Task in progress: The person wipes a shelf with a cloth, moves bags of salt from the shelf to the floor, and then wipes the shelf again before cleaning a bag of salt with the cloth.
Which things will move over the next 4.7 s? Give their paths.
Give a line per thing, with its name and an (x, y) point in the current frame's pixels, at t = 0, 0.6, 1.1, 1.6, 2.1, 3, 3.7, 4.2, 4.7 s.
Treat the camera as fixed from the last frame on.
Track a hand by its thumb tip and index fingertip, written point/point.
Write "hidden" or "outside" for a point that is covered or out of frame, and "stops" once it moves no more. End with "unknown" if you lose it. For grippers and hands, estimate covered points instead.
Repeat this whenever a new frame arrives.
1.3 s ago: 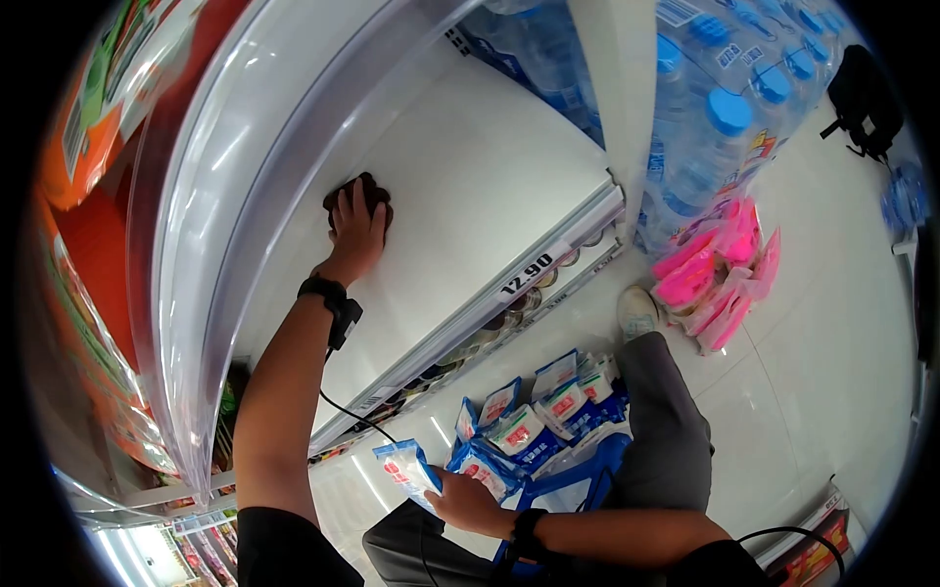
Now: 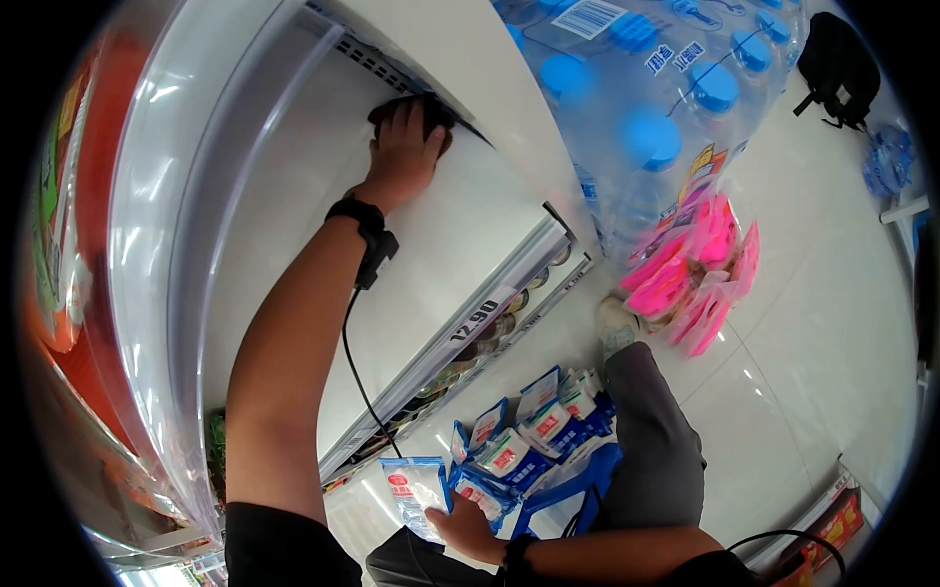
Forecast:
brown cleaning cloth: (411, 120) (484, 180) (440, 229) (304, 372) (291, 446) (299, 435) (363, 299) (413, 248) (478, 188)
blue and white salt bag: (419, 496) (418, 508) (420, 513) (424, 517) (428, 521) (419, 528) (424, 549) (420, 538) (416, 526)
left hand: (437, 142)/(420, 109) (518, 215)/(499, 159) (461, 269)/(447, 210) (319, 384)/(290, 360) (304, 445)/(286, 432) (312, 431)/(285, 422) (395, 322)/(357, 282) unknown
right hand: (430, 508)/(436, 496) (429, 515)/(433, 503) (431, 519)/(428, 504) (439, 525)/(435, 511) (438, 528)/(438, 512) (439, 535)/(432, 520) (453, 551)/(446, 546) (451, 542)/(437, 534) (449, 531)/(433, 522)

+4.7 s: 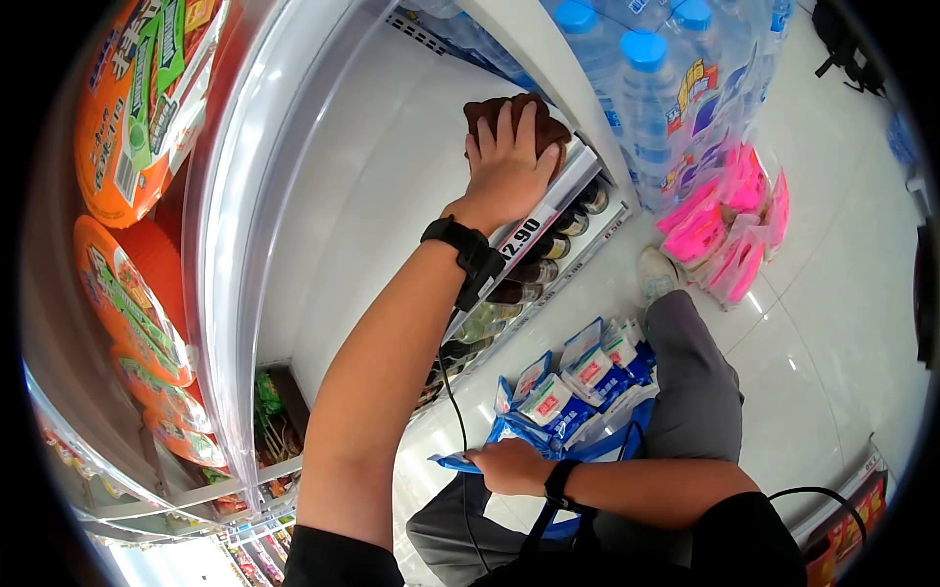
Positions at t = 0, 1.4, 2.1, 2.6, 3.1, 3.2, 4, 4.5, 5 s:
brown cleaning cloth: (517, 129) (415, 197) (472, 201) stops
blue and white salt bag: (457, 462) (472, 472) (514, 502) (416, 552) (408, 580) (401, 583) (404, 577) (405, 577) (393, 571)
left hand: (555, 148)/(526, 102) (350, 181)/(384, 156) (327, 504)/(327, 491) (386, 576)/(389, 559) outside/(408, 561) outside/(380, 575) (389, 578)/(394, 562) (393, 583)/(398, 565) (387, 578)/(374, 553)
right hand: (490, 467)/(474, 459) (497, 471)/(487, 461) (521, 503)/(516, 482) (427, 570)/(420, 542) outside/(402, 573) outside/(404, 569) outside/(417, 567) outside/(416, 566) (405, 586)/(395, 554)

